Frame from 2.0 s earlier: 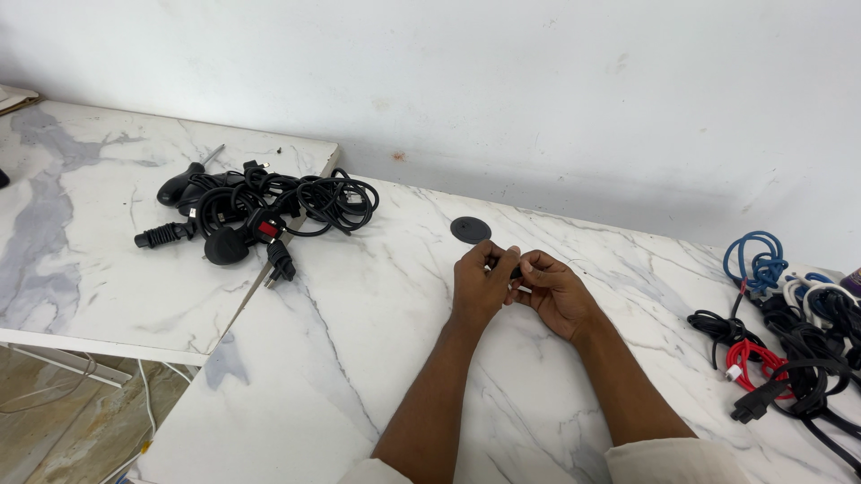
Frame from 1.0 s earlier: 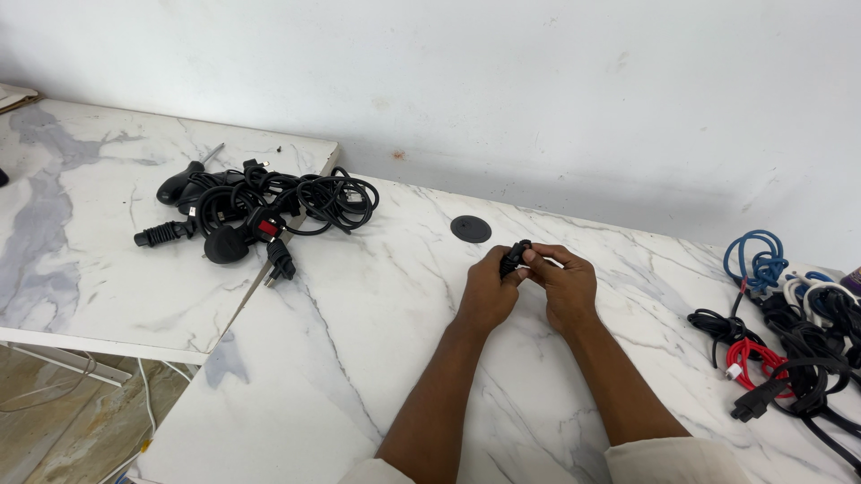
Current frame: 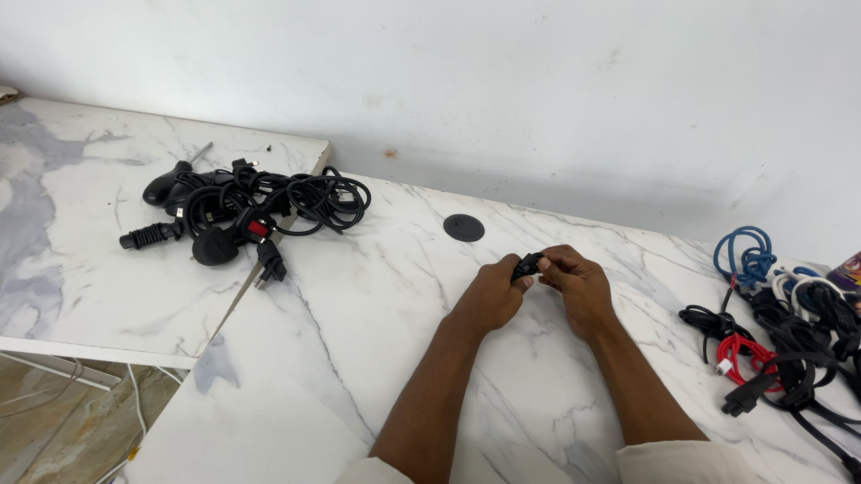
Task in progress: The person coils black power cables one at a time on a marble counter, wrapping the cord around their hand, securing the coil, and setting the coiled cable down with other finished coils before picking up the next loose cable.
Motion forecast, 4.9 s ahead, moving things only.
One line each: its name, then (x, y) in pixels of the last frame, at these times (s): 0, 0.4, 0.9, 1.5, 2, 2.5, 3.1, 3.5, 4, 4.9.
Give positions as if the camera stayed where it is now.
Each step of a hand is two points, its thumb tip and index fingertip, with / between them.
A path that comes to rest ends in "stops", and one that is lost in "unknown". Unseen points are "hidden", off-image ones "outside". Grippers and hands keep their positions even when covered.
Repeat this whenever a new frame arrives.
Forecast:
small tightly wrapped black cable: (527, 265) (528, 273) (489, 252) (336, 245) (316, 242) stops
flat black power cable: (794, 382) (794, 382) (794, 382) (794, 382) (794, 382) (794, 382) (794, 382) (842, 408) (835, 387) (653, 255)
left hand: (527, 278)/(518, 279) (521, 287)/(513, 286) (492, 266)/(485, 247) (338, 258)/(327, 245) (316, 269)/(305, 261) (477, 276)/(461, 245) (586, 326)/(581, 316) (582, 323)/(578, 311) (577, 320)/(571, 310) (609, 312)/(564, 233)
right hand: (545, 260)/(538, 262) (543, 270)/(538, 273) (509, 269)/(508, 259) (430, 282)/(434, 281) (442, 278)/(442, 280) (497, 256)/(496, 251) (714, 276)/(713, 276) (716, 311)/(736, 310) (771, 299)/(775, 295) (630, 225)/(639, 201)

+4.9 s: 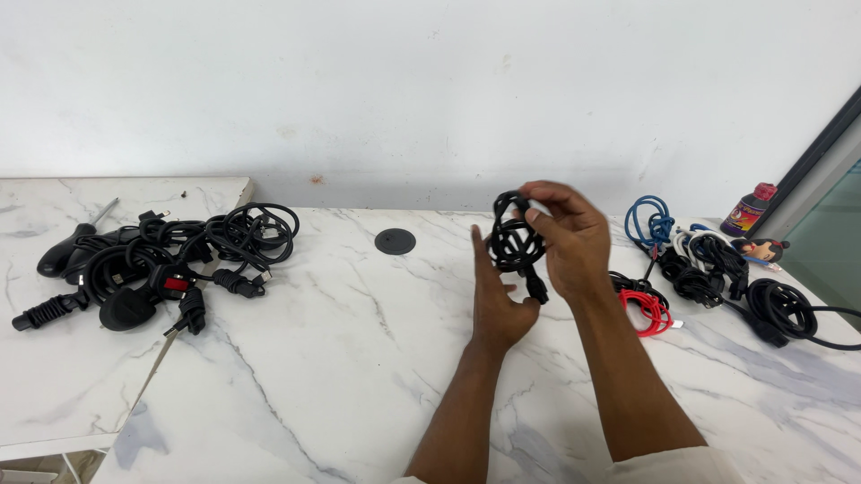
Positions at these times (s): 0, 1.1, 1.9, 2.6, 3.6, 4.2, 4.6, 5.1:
flat black power cable: (517, 243) (459, 267) (469, 259) (408, 258) (437, 259) (430, 262) (422, 267) (420, 272)
left hand: (533, 296)/(480, 231) (444, 257)/(438, 252) (453, 245)/(465, 251) (417, 252)/(414, 249) (426, 290)/(419, 247) (442, 272)/(435, 238) (438, 266)/(436, 258) (433, 276)/(436, 256)
right hand: (531, 214)/(533, 192) (601, 266)/(601, 263) (491, 284)/(492, 240) (456, 266)/(456, 259) (495, 263)/(481, 254) (471, 283)/(463, 255) (463, 286)/(451, 261) (458, 289)/(453, 265)

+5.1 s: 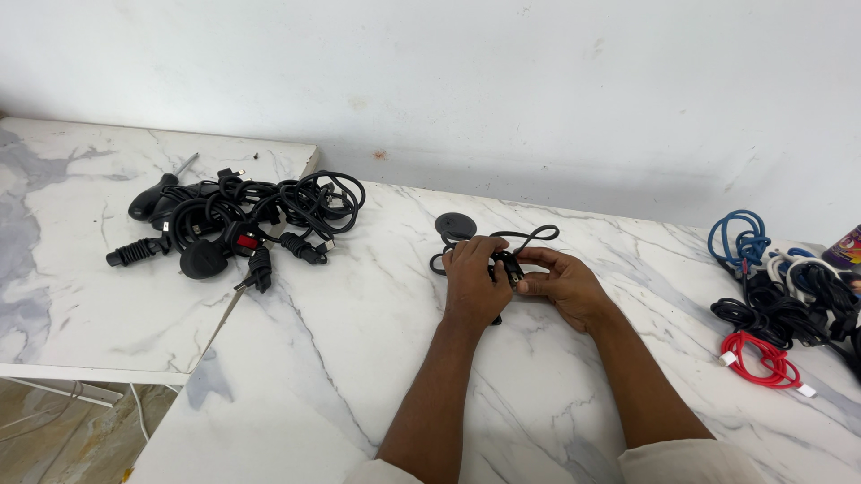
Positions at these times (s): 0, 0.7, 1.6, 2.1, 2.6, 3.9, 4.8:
flat black power cable: (504, 262) (517, 257) (516, 254) (516, 243) (520, 244) (535, 249) (514, 250)
left hand: (498, 267)/(505, 247) (514, 271)/(513, 247) (520, 258)/(511, 250) (502, 242)/(488, 215) (551, 303)/(507, 236) (516, 266)/(524, 231) (530, 259)/(489, 247)
right hand: (522, 283)/(517, 258) (530, 261)/(538, 258) (552, 252)/(543, 247) (535, 250)/(534, 250) (545, 243)/(541, 254) (569, 241)/(561, 234) (587, 252)/(576, 245)

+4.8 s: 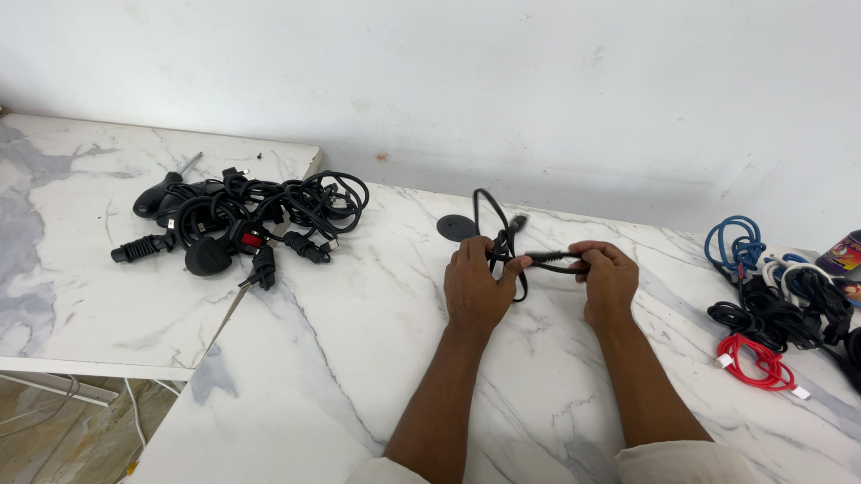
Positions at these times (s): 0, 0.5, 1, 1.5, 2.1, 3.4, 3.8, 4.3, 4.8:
flat black power cable: (515, 251) (515, 250) (535, 251) (537, 258) (545, 269) (534, 269) (534, 267) (540, 270) (540, 276)
left hand: (531, 260)/(491, 249) (501, 253)/(482, 234) (526, 287)/(517, 276) (502, 280)/(506, 254) (526, 294)/(529, 286) (510, 251)/(508, 248) (488, 255)/(490, 246) (525, 276)/(525, 264) (489, 271)/(497, 245)
right hand: (586, 254)/(575, 247) (582, 232)/(554, 255) (614, 244)/(618, 231) (610, 249)/(603, 215) (581, 236)/(574, 219) (563, 215)/(561, 204) (540, 258)/(554, 232) (568, 234)/(579, 251) (618, 243)/(605, 253)

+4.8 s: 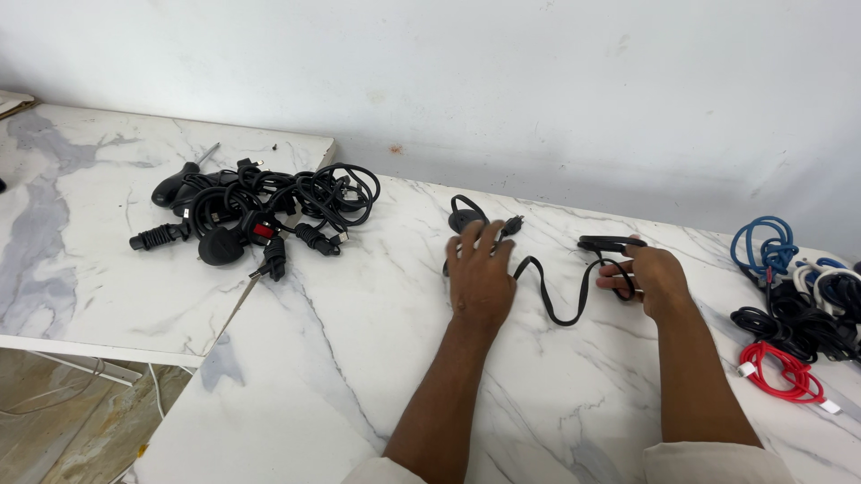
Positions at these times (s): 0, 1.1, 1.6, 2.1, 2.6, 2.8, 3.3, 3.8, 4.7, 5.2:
flat black power cable: (553, 274) (566, 279) (547, 296) (549, 290) (556, 295) (560, 295) (569, 289) (548, 309) (554, 278) (548, 274)
left hand: (499, 268)/(508, 242) (547, 277)/(532, 287) (504, 260)/(486, 237) (514, 292)/(527, 282) (503, 283)/(507, 239) (523, 287)/(518, 235) (494, 233)/(500, 233) (444, 223)/(447, 223) (468, 233)/(452, 217) (461, 244)/(449, 219)
right hand: (636, 242)/(623, 253) (608, 238)/(604, 228) (526, 267)/(535, 272) (532, 264)/(541, 238) (549, 264)/(548, 255) (568, 268)/(546, 242) (562, 260)/(557, 222) (512, 303)/(511, 257) (562, 268)/(549, 265) (530, 258)/(537, 231)

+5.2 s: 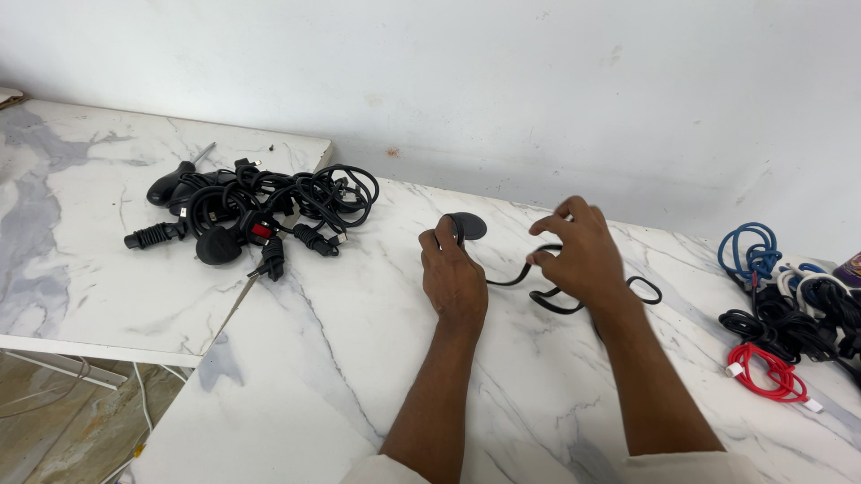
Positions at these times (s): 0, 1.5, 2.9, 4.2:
flat black power cable: (545, 276) (561, 254) (578, 271) (546, 273)
left hand: (459, 246)/(447, 221) (450, 234)/(416, 214) (558, 288)/(544, 284) (449, 225)/(471, 247)
right hand: (527, 260)/(534, 233) (518, 282)/(511, 279) (535, 275)/(534, 249) (501, 300)/(500, 286)

